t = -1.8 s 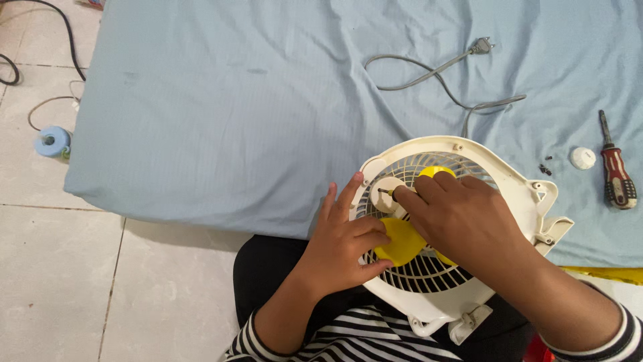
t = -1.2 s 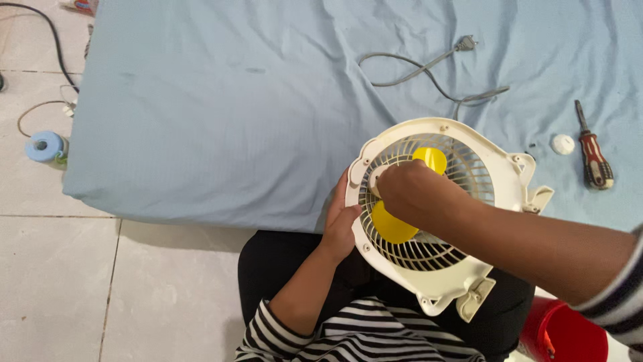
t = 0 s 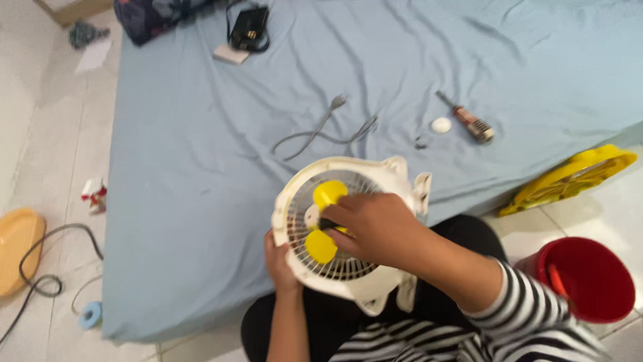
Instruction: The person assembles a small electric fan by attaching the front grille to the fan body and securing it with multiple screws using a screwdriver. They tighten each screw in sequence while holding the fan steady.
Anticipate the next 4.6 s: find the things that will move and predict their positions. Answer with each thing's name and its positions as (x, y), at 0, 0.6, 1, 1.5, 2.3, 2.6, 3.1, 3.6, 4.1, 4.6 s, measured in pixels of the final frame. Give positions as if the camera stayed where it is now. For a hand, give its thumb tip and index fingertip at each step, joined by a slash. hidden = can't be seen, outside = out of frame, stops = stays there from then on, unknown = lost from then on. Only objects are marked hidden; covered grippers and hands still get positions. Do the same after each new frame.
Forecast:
white fan body with yellow blades and cord: (344, 227) (309, 176) (329, 179) (307, 165) stops
small black and yellow screwdriver: (330, 224) (520, 238) (550, 192) (507, 140) stops
yellow and blue cartoon front grille: (571, 179) (571, 179) (571, 179) (571, 179) (574, 218) (629, 263) (504, 309) (340, 249) (285, 148) (278, 150)
left hand: (286, 242)/(282, 226) (274, 141)/(280, 134) (308, 141)/(307, 113) (386, 299)/(391, 281) (401, 318)/(402, 308) (413, 308)/(417, 297) (398, 296)/(395, 262) (261, 284)/(269, 261) (232, 171)/(230, 168) (237, 193)/(225, 175)
right hand: (336, 236)/(334, 220) (529, 248)/(518, 236) (549, 205)/(557, 193) (516, 149)/(525, 134) (543, 220)/(555, 224) outside (608, 284)/(552, 255) (469, 255)/(435, 206) (357, 220)/(356, 142) (354, 213)/(352, 150)

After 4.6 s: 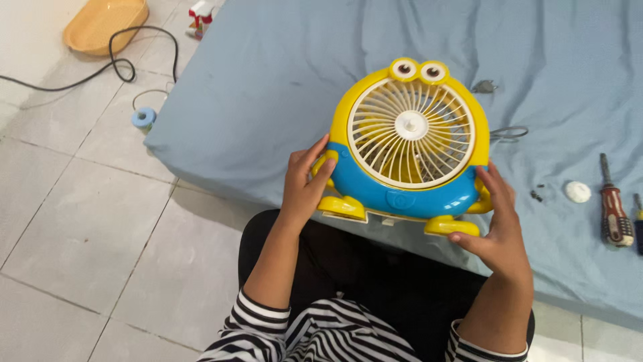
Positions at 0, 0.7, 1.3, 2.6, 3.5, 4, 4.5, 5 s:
left hand: (333, 162)/(327, 138) (323, 179)/(312, 148) (336, 215)/(332, 199) (345, 221)/(345, 209) (350, 198)/(352, 189) (345, 212)/(329, 184) (321, 161)/(320, 178) (333, 109)/(339, 118)
right hand: (447, 238)/(478, 170) (444, 242)/(482, 168) (410, 247)/(423, 221) (465, 241)/(470, 216) (463, 216)/(467, 208) (484, 221)/(509, 197) (481, 191)/(469, 202) (493, 138)/(479, 138)

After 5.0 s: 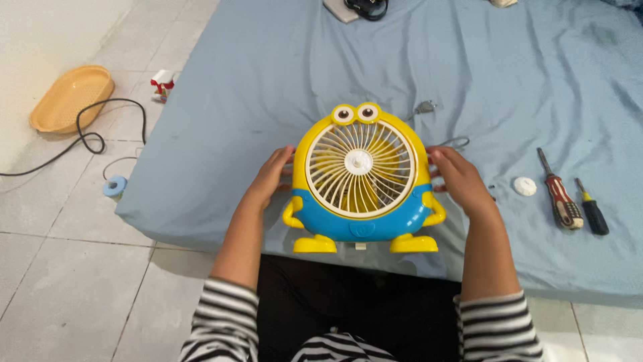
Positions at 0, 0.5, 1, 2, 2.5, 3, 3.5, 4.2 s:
white fan body with yellow blades and cord: (360, 178) (365, 175) (368, 108) (363, 178) (354, 176) (351, 186) (354, 183) (367, 165)
yellow and blue cartoon front grille: (360, 175) (366, 173) (369, 84) hidden hidden hidden hidden hidden
left hand: (288, 147)/(298, 153) (313, 133)/(319, 143) (317, 69)/(312, 38) (315, 220)/(306, 201) (300, 147)/(308, 141) (303, 138)/(305, 131) (299, 185)/(296, 171) (318, 179)/(314, 160)
right hand: (438, 153)/(427, 154) (417, 139)/(412, 146) (430, 98)/(439, 70) (410, 208)/(415, 203) (348, 251)/(337, 235) (361, 265)/(360, 258) (386, 248)/(387, 233) (507, 192)/(509, 181)

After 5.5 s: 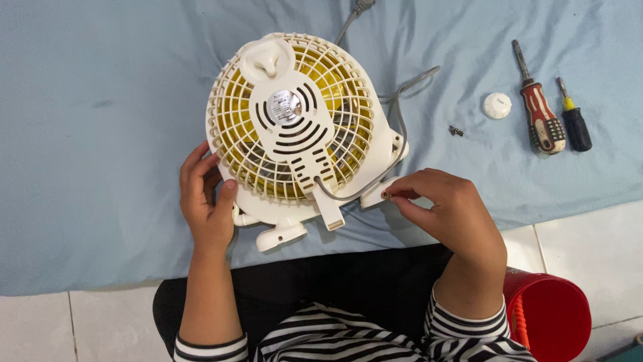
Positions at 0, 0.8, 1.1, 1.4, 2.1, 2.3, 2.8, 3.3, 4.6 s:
white fan body with yellow blades and cord: (296, 129) (297, 130) (298, 133) (289, 132) (305, 122) (316, 127) (333, 131) (334, 135) (295, 129)
small dark screw: hidden hidden (459, 131) (459, 131) (466, 136) (394, 221) (285, 249) (283, 252) (296, 236)
left hand: (233, 175)/(218, 154) (233, 179)/(219, 156) (234, 179)/(221, 157) (230, 178)/(217, 157) (236, 171)/(210, 145) (250, 196)/(217, 158) (261, 217)/(233, 167) (260, 217)/(233, 169) (242, 198)/(219, 160)
right hand: (396, 198)/(390, 187) (391, 199)/(392, 188) (435, 182)/(432, 163) (468, 144)/(476, 123) (467, 139)/(487, 133) (401, 220)/(425, 214) (296, 251)/(295, 253) (295, 256)/(295, 254) (581, 134)/(608, 117)

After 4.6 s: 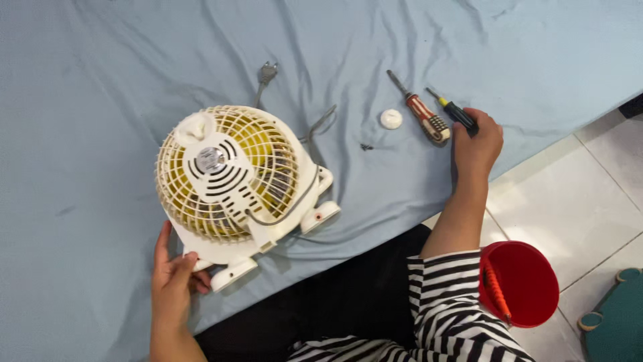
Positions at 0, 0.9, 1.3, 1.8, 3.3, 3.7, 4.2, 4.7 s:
white fan body with yellow blades and cord: (236, 183) (248, 169) stops
small black and yellow screwdriver: (455, 112) (372, 202) (360, 192) (349, 203) (331, 201) (329, 202) (330, 207) (334, 201)
left hand: (194, 253)/(169, 226) (350, 244)/(345, 257) (329, 246)/(318, 226) (330, 246)/(317, 219) (329, 243)/(315, 216) (339, 223)/(309, 206) (338, 216)/(321, 202) (328, 227)/(314, 201)
right hand: (456, 128)/(466, 112) (400, 192)/(381, 176) (369, 197)/(361, 174) (334, 212)/(337, 191) (338, 207)/(326, 198) (325, 218)/(330, 202) (325, 219)/(331, 205) (336, 212)/(339, 197)

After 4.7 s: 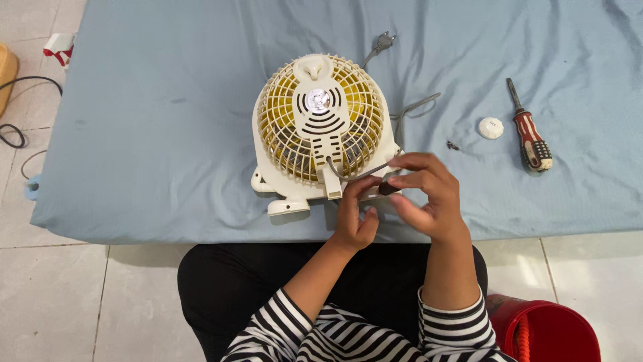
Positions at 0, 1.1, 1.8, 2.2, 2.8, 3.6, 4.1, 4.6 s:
left hand: (373, 208)/(369, 178) (378, 208)/(375, 181) (386, 201)/(379, 180) (385, 199)/(378, 179) (387, 199)/(382, 179) (386, 202)/(385, 181) (380, 198)/(381, 179) (386, 203)/(377, 177)

